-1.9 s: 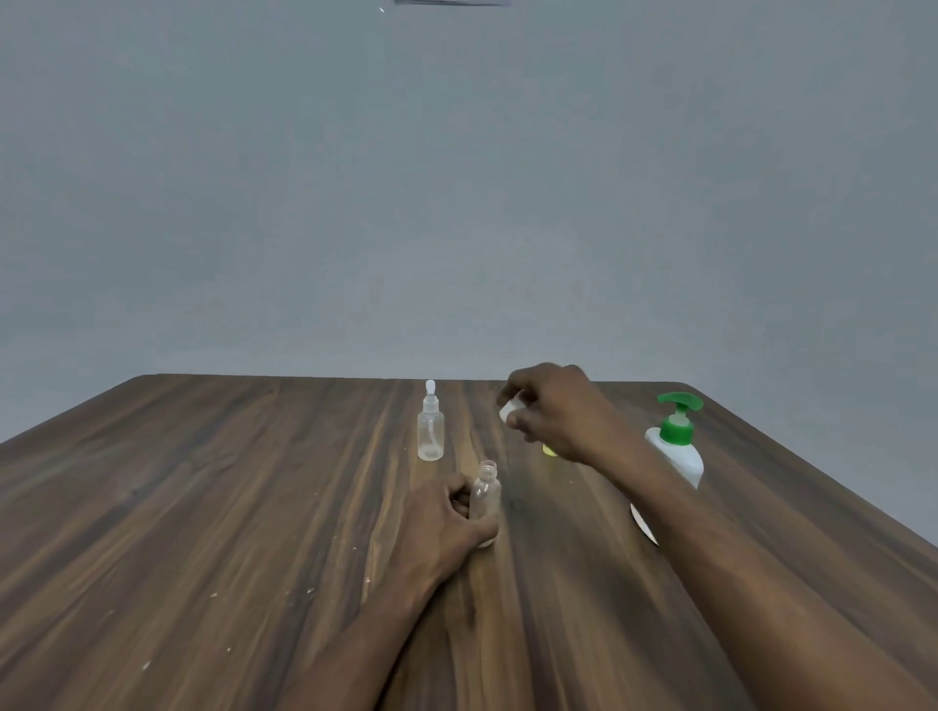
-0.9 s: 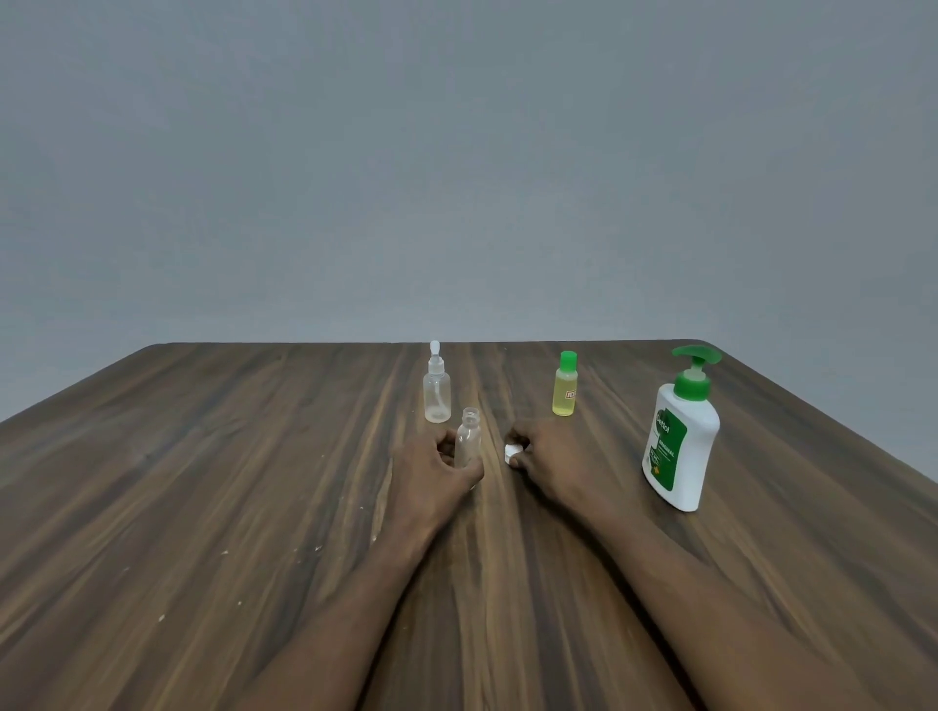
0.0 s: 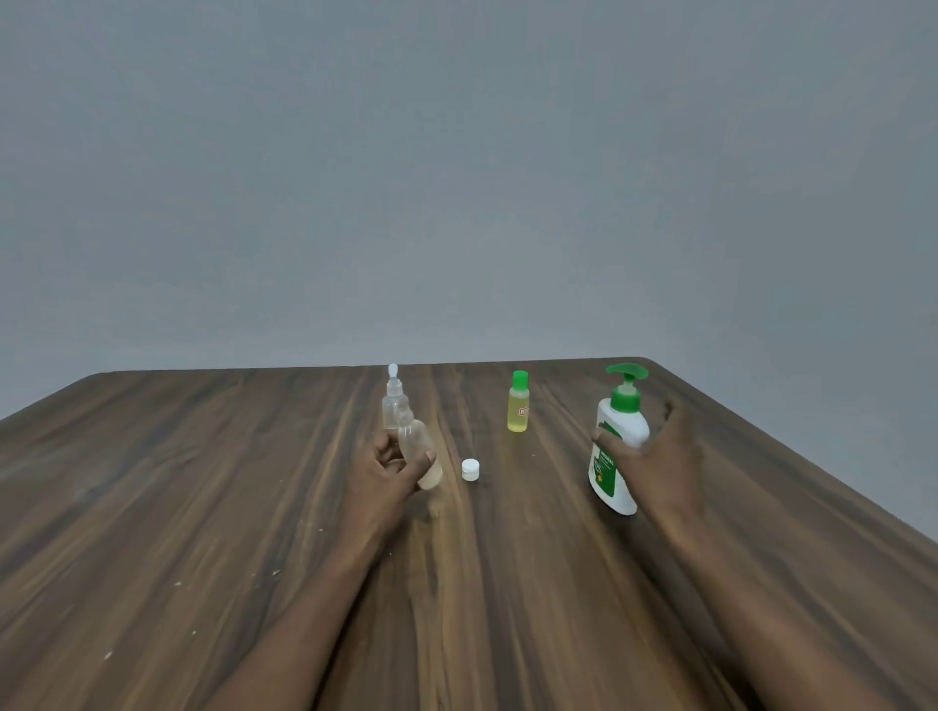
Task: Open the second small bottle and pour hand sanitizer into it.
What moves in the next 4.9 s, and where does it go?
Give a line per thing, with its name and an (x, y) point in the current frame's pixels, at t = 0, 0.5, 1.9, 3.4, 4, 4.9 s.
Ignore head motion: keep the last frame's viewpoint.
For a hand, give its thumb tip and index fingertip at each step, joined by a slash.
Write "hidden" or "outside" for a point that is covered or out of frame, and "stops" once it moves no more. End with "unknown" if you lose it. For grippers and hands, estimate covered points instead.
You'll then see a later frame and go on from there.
small clear plastic bottle: (418, 447) (419, 440) (448, 439) (470, 406) stops
white and green sanitizer pump bottle: (617, 444) (573, 448) (535, 459) (537, 456) (534, 459) (532, 462)
left hand: (430, 454)/(421, 441) (435, 449)/(437, 440) (441, 448)/(444, 430) (465, 423)/(459, 392) (461, 437)/(448, 399) (457, 438)/(444, 403)
right hand: (598, 431)/(664, 403) (550, 460)/(564, 446) (508, 449)/(562, 390) (518, 432)/(529, 368) (516, 434)/(528, 373) (518, 433)/(525, 377)

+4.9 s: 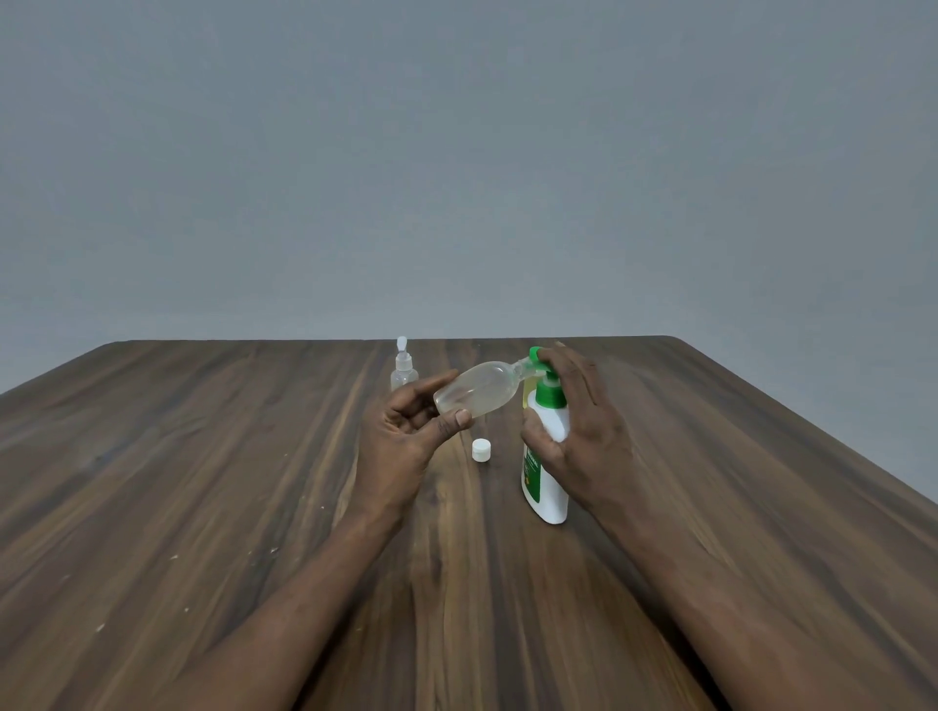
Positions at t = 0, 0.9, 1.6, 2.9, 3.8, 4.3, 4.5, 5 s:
left hand: (466, 417)/(452, 379) (476, 431)/(459, 385) stops

